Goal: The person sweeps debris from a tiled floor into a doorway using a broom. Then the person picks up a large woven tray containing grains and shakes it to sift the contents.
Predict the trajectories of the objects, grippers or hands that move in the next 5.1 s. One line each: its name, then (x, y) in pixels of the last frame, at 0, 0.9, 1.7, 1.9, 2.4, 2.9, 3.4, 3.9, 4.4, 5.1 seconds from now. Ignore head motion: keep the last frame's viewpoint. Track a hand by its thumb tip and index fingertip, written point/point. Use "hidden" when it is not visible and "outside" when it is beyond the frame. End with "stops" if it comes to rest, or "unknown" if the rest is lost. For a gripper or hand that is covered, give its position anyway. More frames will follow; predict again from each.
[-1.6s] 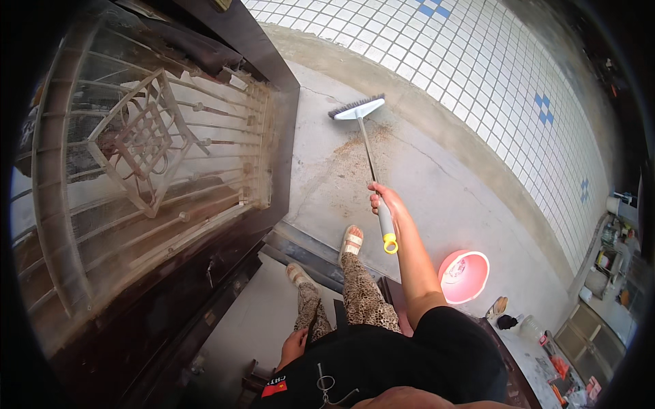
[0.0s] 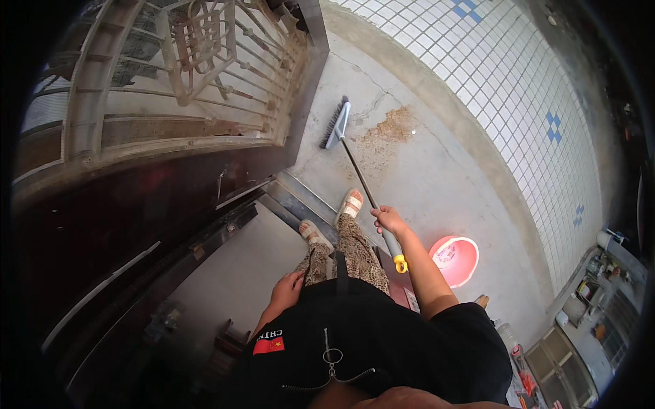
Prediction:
broom with pale blue head and yellow-tipped handle: (356, 171) (336, 219) (439, 164) (423, 199) (466, 152) (470, 155) (364, 123) (375, 21) (409, 42) (421, 69)
left hand: (301, 279)/(301, 273) (275, 288)/(275, 281) (316, 277)/(315, 271) (322, 273)/(321, 267) (329, 272)/(327, 265) (335, 259)/(334, 252) (329, 198)/(327, 192) (324, 186)/(322, 184) (357, 161)/(352, 160) (368, 171)/(363, 170)
right hand: (369, 209)/(373, 215) (354, 245)/(361, 247) (452, 201)/(455, 205) (442, 227)/(445, 229) (472, 185)/(473, 188) (471, 181)/(472, 184) (379, 144)/(387, 150) (384, 36)/(386, 40) (422, 52)/(426, 56) (441, 82)/(445, 84)

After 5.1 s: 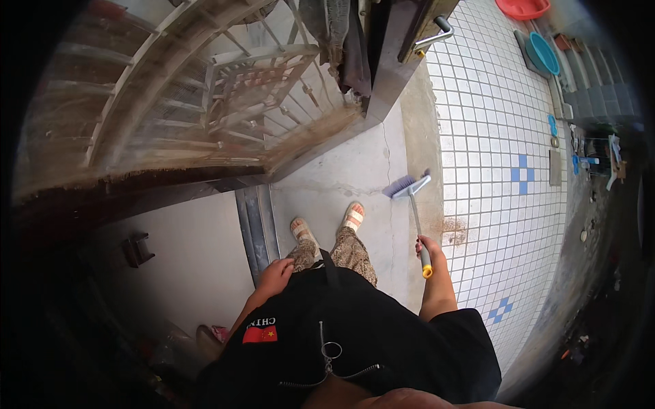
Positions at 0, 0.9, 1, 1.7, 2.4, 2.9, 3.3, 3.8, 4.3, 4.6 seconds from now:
broom with pale blue head and yellow-tipped handle: (416, 214) (288, 215) (277, 213) (178, 212) (132, 197) (122, 170) (128, 147) (139, 130) (131, 158) (131, 158)
left hand: (292, 267)/(292, 260) (242, 315)/(240, 311) (242, 314)/(241, 310) (178, 300)/(181, 299) (147, 276)/(149, 276) (115, 252)/(117, 252) (102, 233)/(103, 234) (101, 229)/(104, 230) (105, 250)/(108, 251) (123, 271)/(127, 272)
right hand: (418, 236)/(419, 240) (278, 267)/(284, 271) (256, 263)/(265, 264) (146, 233)/(151, 232) (104, 215)/(107, 214) (95, 182)/(97, 181) (98, 141)/(100, 143) (108, 112)/(106, 108) (101, 163)/(102, 158) (106, 214)/(109, 213)

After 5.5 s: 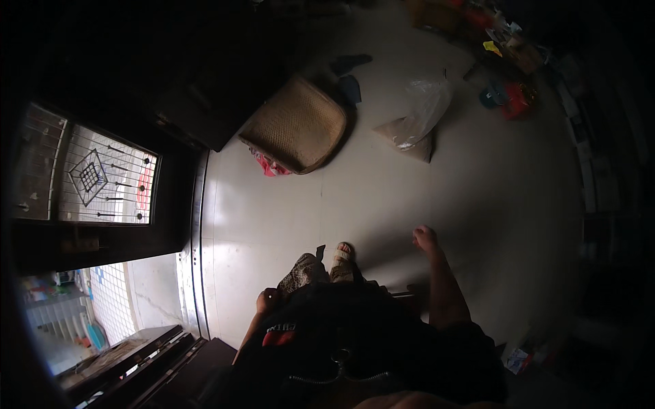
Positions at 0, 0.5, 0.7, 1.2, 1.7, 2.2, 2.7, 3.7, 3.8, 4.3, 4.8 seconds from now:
large woven winnowing tray: (297, 127) (297, 127) (297, 127) (297, 127) (297, 127) (302, 125) (316, 109) (323, 94) (323, 92) (320, 92) (262, 155)
left hand: (280, 293)/(278, 293) (290, 215)/(289, 217) (290, 188)/(291, 189) (314, 165)/(310, 173) (286, 159)/(280, 171) (285, 159)/(285, 166) (271, 154)/(274, 163) (259, 137)/(263, 143) (257, 142)/(261, 148) (259, 150)/(265, 156) (227, 228)/(237, 228)
right hand: (413, 230)/(414, 230) (388, 178)/(390, 181) (395, 157)/(399, 161) (368, 102)/(373, 107) (343, 102)/(351, 99) (335, 100)/(344, 99) (359, 94)/(366, 95) (380, 89)/(390, 93) (380, 84)/(390, 87) (387, 73)/(396, 77) (316, 99)/(327, 98)

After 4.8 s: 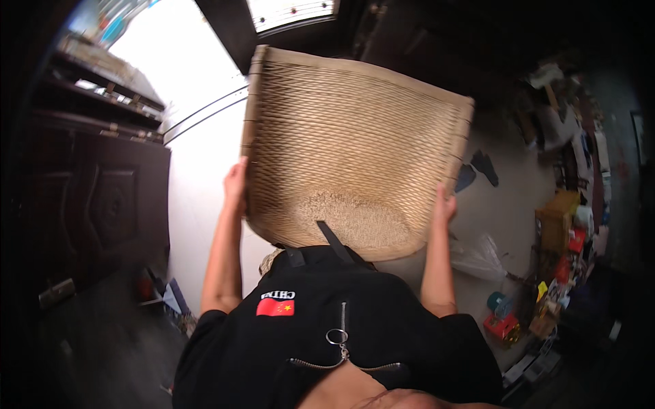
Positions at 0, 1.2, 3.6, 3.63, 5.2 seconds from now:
large woven winnowing tray: (351, 156) (215, 158) (187, 114) (190, 126) (187, 107)
left hand: (244, 158)/(252, 165) (141, 214)/(153, 215) (132, 174)/(140, 180) (137, 178)/(144, 186) (138, 169)/(143, 175)
right hand: (439, 185)/(442, 193) (305, 120)/(317, 124) (273, 73)/(289, 72) (273, 78)/(288, 77) (264, 70)/(278, 70)

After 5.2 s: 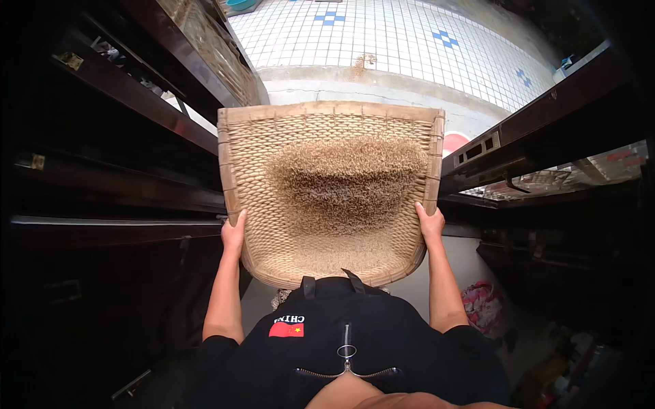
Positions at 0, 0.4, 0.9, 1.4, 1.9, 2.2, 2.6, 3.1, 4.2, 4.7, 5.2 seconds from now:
large woven winnowing tray: (332, 192) (336, 171) (332, 165) (336, 163) (335, 166) (342, 179) (344, 155) (337, 156) (341, 160) (334, 161) (332, 168)
left hand: (244, 212)/(243, 214) (243, 184)/(242, 186) (237, 180)/(237, 182) (244, 181)/(242, 184) (247, 183)/(246, 186) (262, 179)/(257, 184) (248, 169)/(245, 172) (243, 174)/(241, 176) (246, 180)/(246, 181) (241, 174)/(239, 177) (247, 176)/(243, 181)
right hand: (418, 205)/(425, 207) (428, 206)/(438, 207) (422, 195)/(431, 200) (424, 189)/(433, 195) (421, 185)/(433, 192) (422, 195)/(435, 202) (430, 195)/(438, 199) (425, 193)/(433, 196) (427, 195)/(437, 201) (425, 196)/(433, 201) (418, 191)/(428, 198)

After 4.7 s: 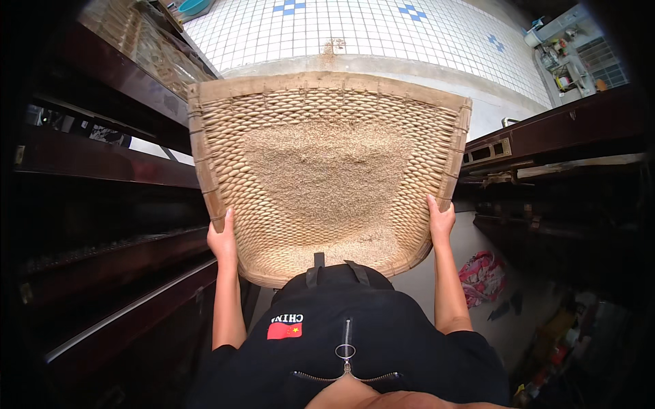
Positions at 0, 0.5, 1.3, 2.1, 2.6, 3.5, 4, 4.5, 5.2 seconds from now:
large woven winnowing tray: (330, 177) (328, 183) (334, 171) (330, 192) (330, 192) (326, 162) (325, 165) (327, 172) (331, 161)
left hand: (231, 209)/(229, 210) (238, 207)/(234, 211) (245, 199)/(243, 201) (248, 208)/(241, 213) (249, 208)/(243, 213) (233, 196)/(228, 198) (230, 204)/(226, 204) (234, 205)/(230, 206) (239, 199)/(235, 199)
right hand: (427, 195)/(435, 198) (419, 192)/(429, 196) (423, 188)/(433, 191) (415, 192)/(427, 195) (414, 193)/(426, 196) (421, 185)/(430, 187) (424, 186)/(430, 187) stops

